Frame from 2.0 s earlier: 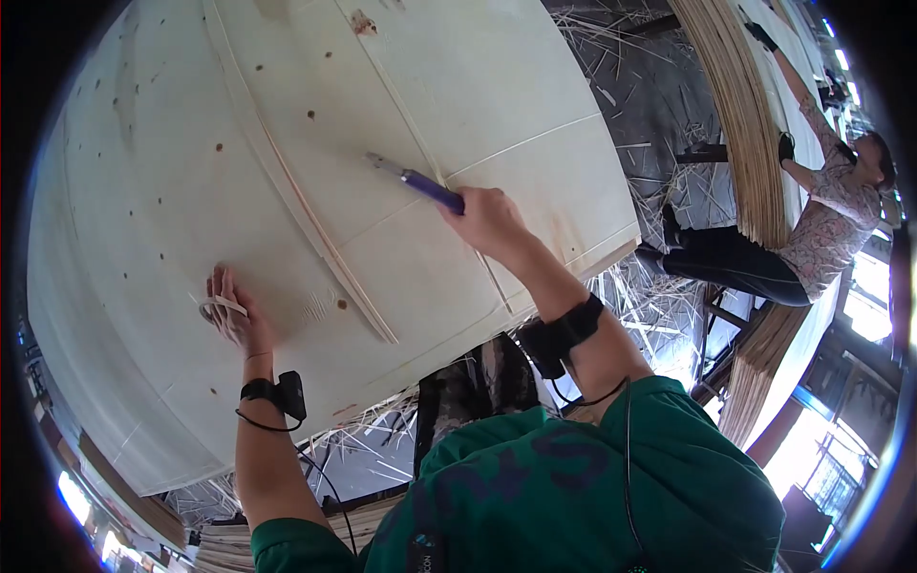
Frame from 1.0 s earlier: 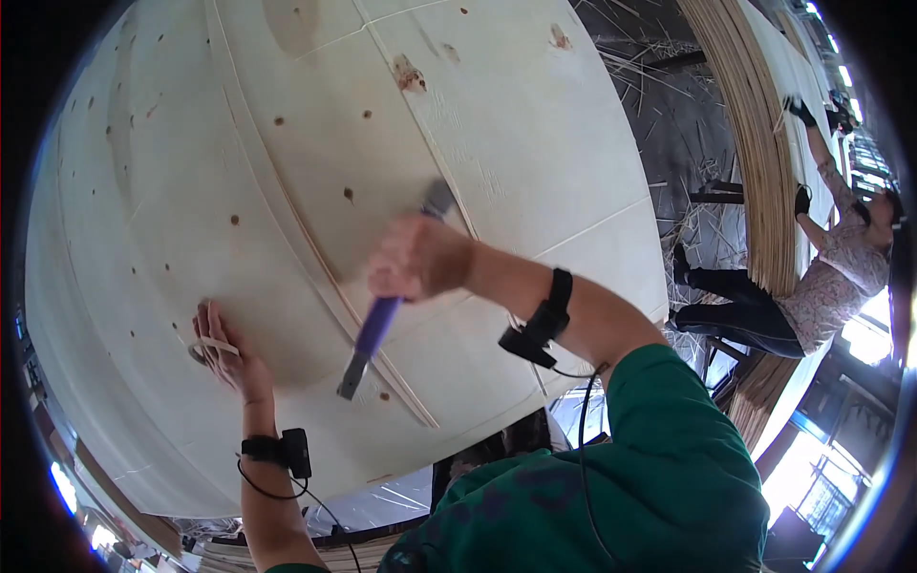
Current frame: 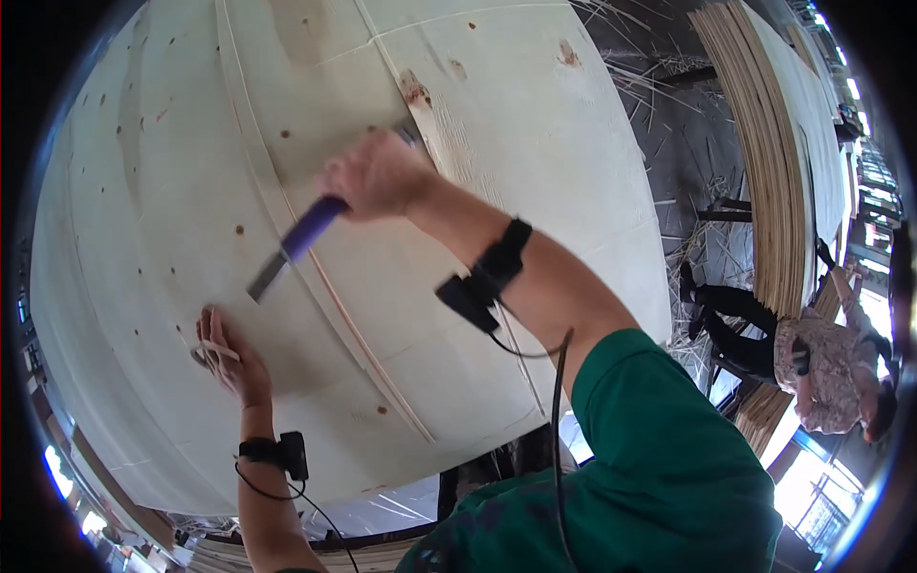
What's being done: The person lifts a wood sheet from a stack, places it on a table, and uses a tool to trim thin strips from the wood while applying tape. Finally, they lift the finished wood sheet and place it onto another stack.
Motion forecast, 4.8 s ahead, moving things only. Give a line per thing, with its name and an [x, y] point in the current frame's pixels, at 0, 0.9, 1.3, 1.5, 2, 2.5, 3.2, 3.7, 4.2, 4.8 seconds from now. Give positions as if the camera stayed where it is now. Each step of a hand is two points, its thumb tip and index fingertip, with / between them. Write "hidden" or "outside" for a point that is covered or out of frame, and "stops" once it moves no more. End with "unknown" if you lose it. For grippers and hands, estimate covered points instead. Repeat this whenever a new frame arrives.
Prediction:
purple-handled utility knife: [332, 205] [428, 392] [306, 209] [301, 142] [292, 115] [421, 152] [386, 53] [280, 19] outside [442, 137]
roll of white tape: [215, 354] [215, 338] [184, 278] [182, 280] [182, 280] [187, 272] [190, 272] [189, 275] [189, 272] [340, 63]
thin wood trimming: hidden hidden hidden hidden [396, 72] [396, 72] [381, 58] outside outside hidden
left hand: [229, 330]/[214, 309] [230, 321]/[218, 301] [200, 254]/[188, 235] [199, 259]/[188, 238] [200, 259]/[189, 240] [201, 251]/[190, 233] [205, 254]/[190, 235] [206, 256]/[191, 235] [205, 254]/[190, 236] [362, 82]/[377, 46]
right hand: [337, 205]/[348, 195] [418, 380]/[437, 376] [307, 202]/[308, 194] [300, 139]/[298, 133] [277, 111]/[298, 101] [405, 179]/[426, 176] [376, 64]/[398, 74] [256, 50]/[277, 60] outside [440, 156]/[460, 157]

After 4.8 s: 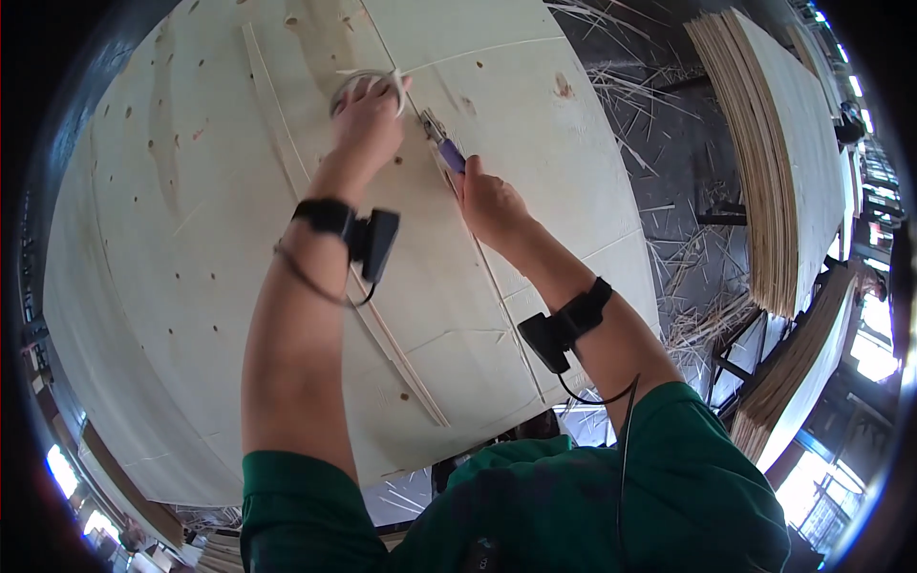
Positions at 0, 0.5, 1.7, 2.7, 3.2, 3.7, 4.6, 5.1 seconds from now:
purple-handled utility knife: [456, 160] [477, 221] [592, 321] [584, 264] [562, 218] [570, 255] [579, 337] [587, 333]
roll of white tape: [367, 95] [380, 103] [499, 270] [515, 140] [502, 116] [513, 123] stops
long wood veneer strip: [318, 222] [318, 222] [494, 230] [529, 164] [525, 141] [538, 157] [545, 188] [526, 180]
left hand: [386, 112]/[398, 80] [431, 129]/[415, 79] [527, 295]/[526, 257] [528, 172]/[532, 151] [513, 131]/[523, 119] [548, 183]/[541, 116] [550, 184]/[548, 117] [536, 154]/[533, 113]
right hand: [455, 177]/[471, 178] [480, 242]/[495, 240] [590, 334]/[592, 334] [583, 280]/[588, 272] [561, 239]/[572, 236] [567, 279]/[578, 275] [576, 361]/[586, 354] [578, 351]/[589, 344]

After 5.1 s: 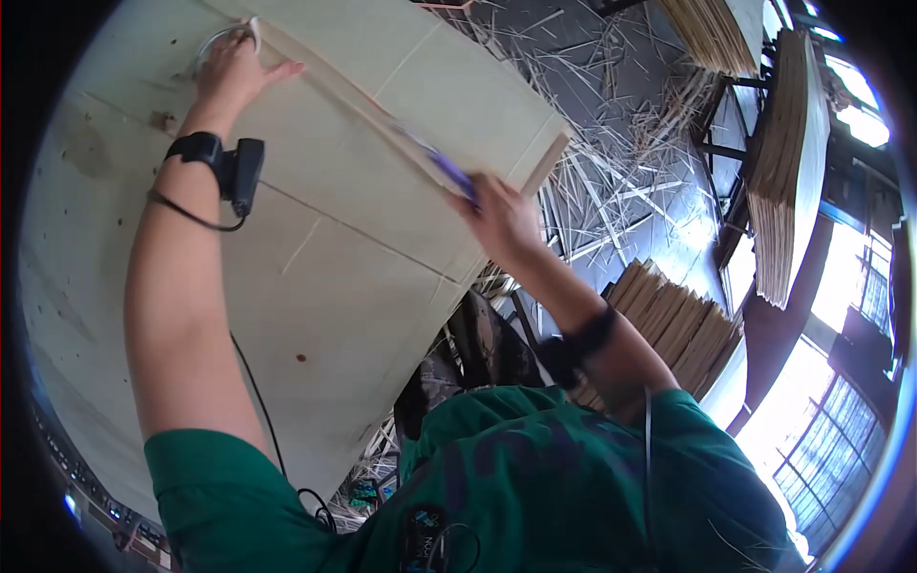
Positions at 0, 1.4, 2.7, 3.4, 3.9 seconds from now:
purple-handled utility knife: [458, 178] [438, 256] [503, 273] [464, 212] [346, 190]
roll of white tape: [226, 49] [345, 254] [386, 276] [376, 294] [360, 265]
long wood veneer strip: [322, 74] [371, 102] stops
left hand: [276, 52]/[250, 25] [377, 264]/[379, 236] [415, 297]/[430, 270] [423, 313]/[405, 313] [372, 275]/[355, 278]
right hand: [459, 205]/[473, 189] [442, 273]/[453, 262] [480, 303]/[498, 281] [436, 249]/[456, 234] [351, 203]/[370, 181]

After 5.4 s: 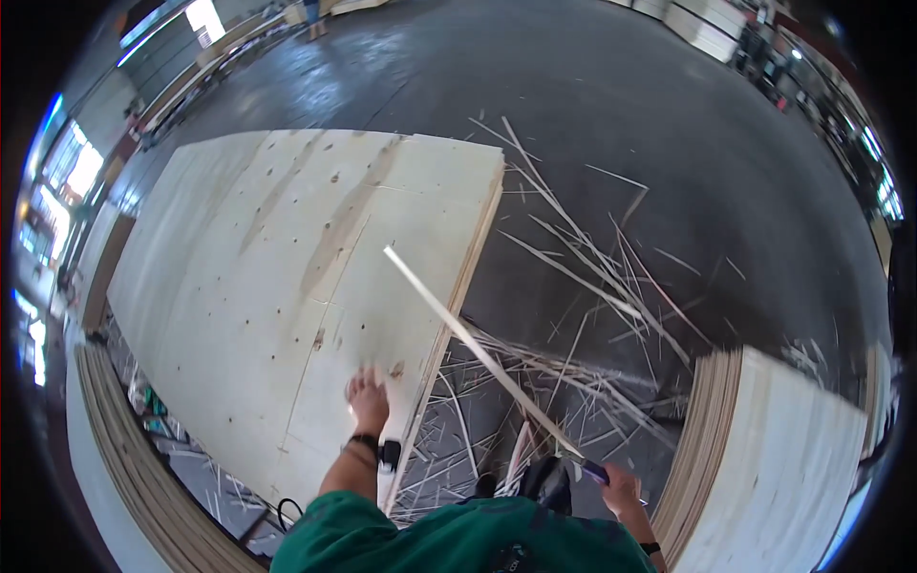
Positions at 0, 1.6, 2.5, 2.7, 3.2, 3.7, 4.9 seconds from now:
purple-handled utility knife: [599, 473] [396, 167] [402, 170] [403, 171] [411, 156] [420, 137] [313, 263]
roll of white tape: [364, 387] [413, 199] [414, 187] [415, 179] [423, 166] [431, 151] [457, 218]
long wood veneer strip: [481, 352] [328, 161] stops
left hand: [381, 387]/[368, 369] [405, 187]/[391, 199] [410, 181]/[396, 178] [410, 175]/[396, 177] [417, 162]/[403, 163] [429, 144]/[413, 144] [447, 220]/[435, 228]
right hand: [597, 480]/[601, 469] [406, 159]/[390, 165] [411, 159]/[396, 169] [413, 157]/[398, 168] [419, 145]/[404, 156] [428, 127]/[413, 137] [299, 267]/[300, 268]

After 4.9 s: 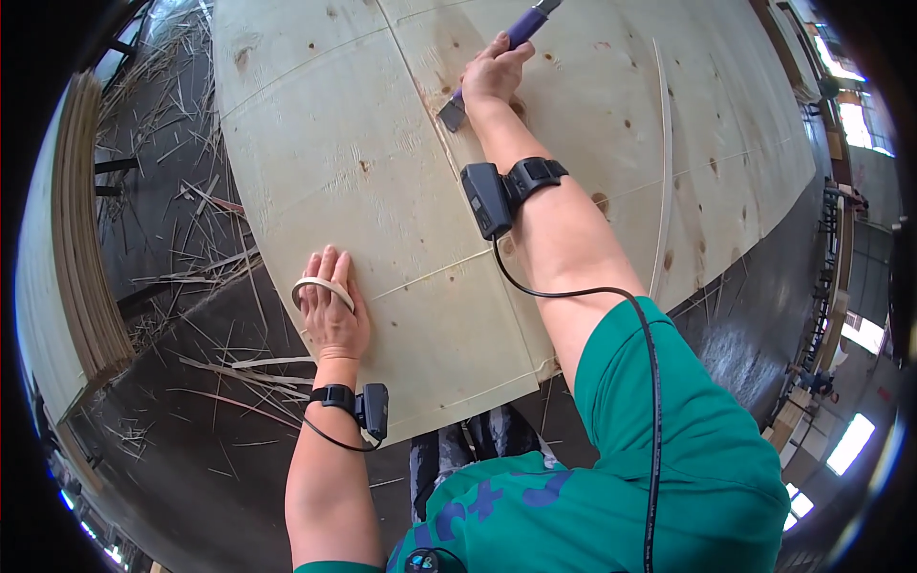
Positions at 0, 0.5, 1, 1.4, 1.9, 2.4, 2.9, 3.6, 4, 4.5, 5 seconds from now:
purple-handled utility knife: [497, 60] [484, 61] [534, 130] [560, 194] [574, 260] [562, 335] [655, 375] [502, 310] [476, 267] [488, 289] [507, 344]
roll of white tape: [324, 295] [319, 297] [322, 293] [319, 291] [318, 291] [309, 285] [503, 211] [439, 266] [432, 265] [437, 282] [449, 322]
left hand: [346, 283]/[343, 253] [343, 283]/[340, 255] [347, 279]/[344, 251] [344, 275]/[343, 250] [343, 274]/[339, 247] [337, 270]/[332, 244] [523, 252]/[511, 239] [466, 282]/[477, 251] [460, 267]/[469, 237] [462, 282]/[480, 256] [471, 325]/[498, 312]
right hand: [500, 31]/[508, 40] [481, 38]/[495, 45] [531, 107]/[531, 116] [558, 176]/[555, 181] [572, 254]/[569, 253] [562, 344]/[564, 333] [645, 372]/[648, 362] [504, 343]/[515, 306] [479, 305]/[490, 270] [492, 324]/[507, 285] [508, 375]/[523, 337]

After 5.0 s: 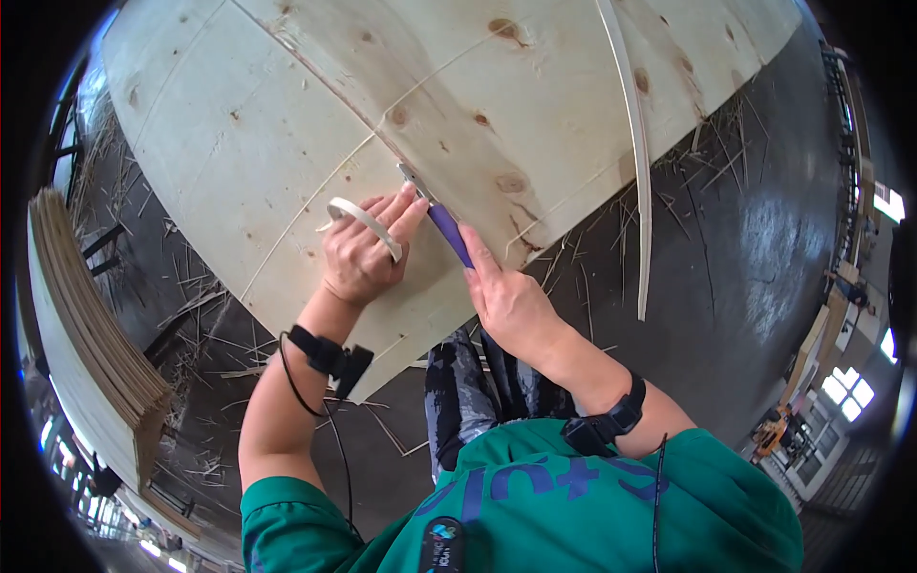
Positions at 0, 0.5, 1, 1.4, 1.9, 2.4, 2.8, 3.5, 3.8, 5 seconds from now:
purple-handled utility knife: [451, 235] [412, 209] [416, 195] [456, 236] [494, 281] [534, 322] [574, 302] [649, 254] [440, 99] outside
roll of white tape: [364, 229] [348, 227] [350, 197] [387, 235] [428, 283] [450, 305] [407, 240] [388, 112] [286, 110] [314, 145]
narrow wood sliver: hidden hidden hidden hidden hidden hidden [433, 186] [350, 111] [313, 80] [338, 89]
left hand: [398, 225]/[419, 198] [386, 215]/[385, 175] [382, 196]/[387, 158] [416, 235]/[426, 199] [458, 280]/[472, 250] [476, 314]/[504, 295] [447, 247]/[451, 202] [443, 138]/[433, 125] [317, 74]/[321, 71] [351, 101]/[368, 111]
right hand: [466, 274]/[468, 221] [436, 267]/[436, 210] [437, 245]/[440, 194] [476, 277]/[475, 224] [514, 324]/[512, 271] [548, 359]/[549, 314] [601, 329]/[588, 286] [630, 285]/[628, 261] [425, 147]/[433, 147] outside

